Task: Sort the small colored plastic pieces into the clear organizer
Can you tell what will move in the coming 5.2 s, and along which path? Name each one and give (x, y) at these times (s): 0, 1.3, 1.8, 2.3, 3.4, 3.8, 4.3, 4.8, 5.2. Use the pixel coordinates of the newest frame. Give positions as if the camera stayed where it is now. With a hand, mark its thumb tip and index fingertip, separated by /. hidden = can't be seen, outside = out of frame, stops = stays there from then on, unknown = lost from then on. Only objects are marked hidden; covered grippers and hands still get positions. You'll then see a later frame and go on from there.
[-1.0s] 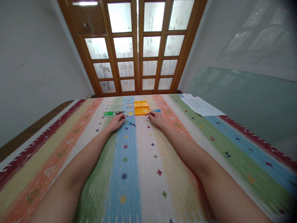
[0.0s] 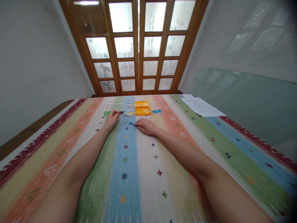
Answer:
left hand: (119, 114)/(120, 114) (127, 121)/(127, 122) (125, 123)/(126, 123) (125, 124)/(126, 124) (121, 116)/(119, 114) (120, 114)/(120, 111) (126, 119)/(128, 118) (129, 124)/(129, 124) (132, 125)/(132, 126)
right hand: (138, 127)/(134, 127) (139, 126)/(136, 125) (140, 123)/(137, 123) (155, 110)/(153, 109) (149, 115)/(147, 112) (149, 115)/(147, 113) (146, 118)/(144, 116) (143, 121)/(140, 121) (140, 124)/(137, 125)

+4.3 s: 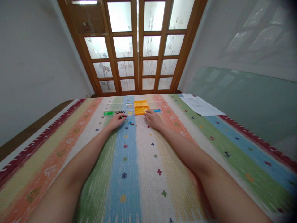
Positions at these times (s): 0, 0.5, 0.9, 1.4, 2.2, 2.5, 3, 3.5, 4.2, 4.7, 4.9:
left hand: (126, 119)/(127, 117) (128, 123)/(129, 124) (131, 125)/(132, 126) (129, 124)/(131, 124) (123, 117)/(122, 116) (119, 114)/(119, 113) (118, 114)/(118, 111) (122, 117)/(124, 113) (124, 119)/(128, 116) (131, 124)/(133, 124) (132, 126)/(134, 126)
right hand: (146, 117)/(143, 116) (142, 121)/(139, 121) (139, 124)/(136, 124) (137, 128)/(132, 126) (135, 129)/(131, 129) (136, 126)/(132, 126) (150, 113)/(146, 111) (157, 110)/(154, 110) (135, 128)/(130, 127) (138, 123)/(136, 125) (138, 123)/(136, 125)

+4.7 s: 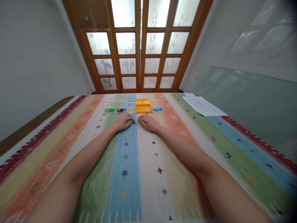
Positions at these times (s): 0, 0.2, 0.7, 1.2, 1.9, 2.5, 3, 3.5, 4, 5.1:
left hand: (132, 122)/(135, 122) (134, 124)/(135, 124) (131, 119)/(131, 120) (123, 115)/(124, 114) (120, 115)/(123, 113) (120, 115)/(123, 109) (126, 117)/(130, 115) (132, 123)/(136, 122) (133, 124)/(137, 126) (119, 112)/(121, 109)
right hand: (140, 122)/(137, 123) (139, 121)/(137, 123) (138, 123)/(135, 123) (135, 126)/(131, 124) (136, 126)/(131, 124) (135, 125)/(131, 123) (151, 110)/(147, 109) (154, 111)/(152, 110) (151, 113)/(149, 112) (141, 119)/(138, 117)

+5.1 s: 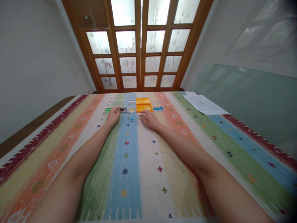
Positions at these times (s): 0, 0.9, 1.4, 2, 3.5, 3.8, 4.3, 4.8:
left hand: (119, 111)/(121, 108) (131, 121)/(132, 122) (131, 121)/(132, 122) (125, 113)/(125, 113) (123, 111)/(123, 108) (123, 112)/(124, 108) (126, 114)/(127, 110) (135, 124)/(138, 123)
right hand: (142, 118)/(139, 116) (145, 113)/(143, 110) (153, 109)/(151, 111) (150, 111)/(148, 111) (134, 124)/(130, 121) (134, 124)/(130, 121) (136, 123)/(132, 120) (155, 109)/(152, 106)

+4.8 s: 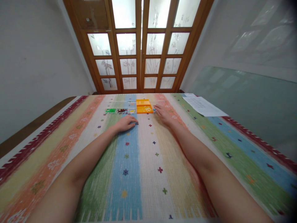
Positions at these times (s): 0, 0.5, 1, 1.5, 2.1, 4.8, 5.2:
left hand: (135, 125)/(139, 124) (137, 126)/(139, 126) (134, 120)/(134, 121) (124, 111)/(124, 112) (124, 112)/(124, 109) (129, 119)/(132, 116) (129, 119)/(132, 117)
right hand: (155, 111)/(152, 107) (162, 108)/(159, 108) (156, 109)/(153, 110) (153, 111)/(151, 112) (154, 111)/(152, 111) (156, 107)/(154, 105) (153, 109)/(151, 108)

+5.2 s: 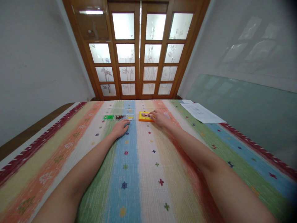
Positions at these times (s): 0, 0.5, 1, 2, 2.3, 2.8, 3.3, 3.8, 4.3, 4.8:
orange hinged plastic box: (146, 116) (147, 115) (147, 116) (147, 116) (147, 116) (147, 116) (147, 116) (147, 116) (147, 116) (155, 114)
small clear box of yellow pieces: (130, 116) (130, 116) (131, 115) (131, 117) (132, 117) (134, 118) (134, 118) (134, 118) (135, 118) (142, 116)
small clear box of blue pieces: (160, 117) (160, 117) (160, 117) (160, 117) (160, 118) (162, 117) (162, 117) (162, 117) (162, 117) (168, 116)
left hand: (128, 126)/(131, 124) (128, 126)/(131, 124) (131, 116)/(132, 110) (131, 125)/(132, 118) (134, 124)/(134, 118) (134, 123)/(134, 118) (134, 123)/(132, 118) (133, 122)/(132, 118) (133, 123)/(133, 118) (141, 122)/(139, 115)
right hand: (152, 116)/(150, 114) (157, 116)/(155, 115) (160, 118)/(158, 115) (159, 120)/(156, 115) (159, 120)/(157, 115) (160, 119)/(158, 116) (163, 117)/(161, 116) (163, 117)/(161, 116) (163, 117)/(161, 116) (167, 117)/(166, 115)

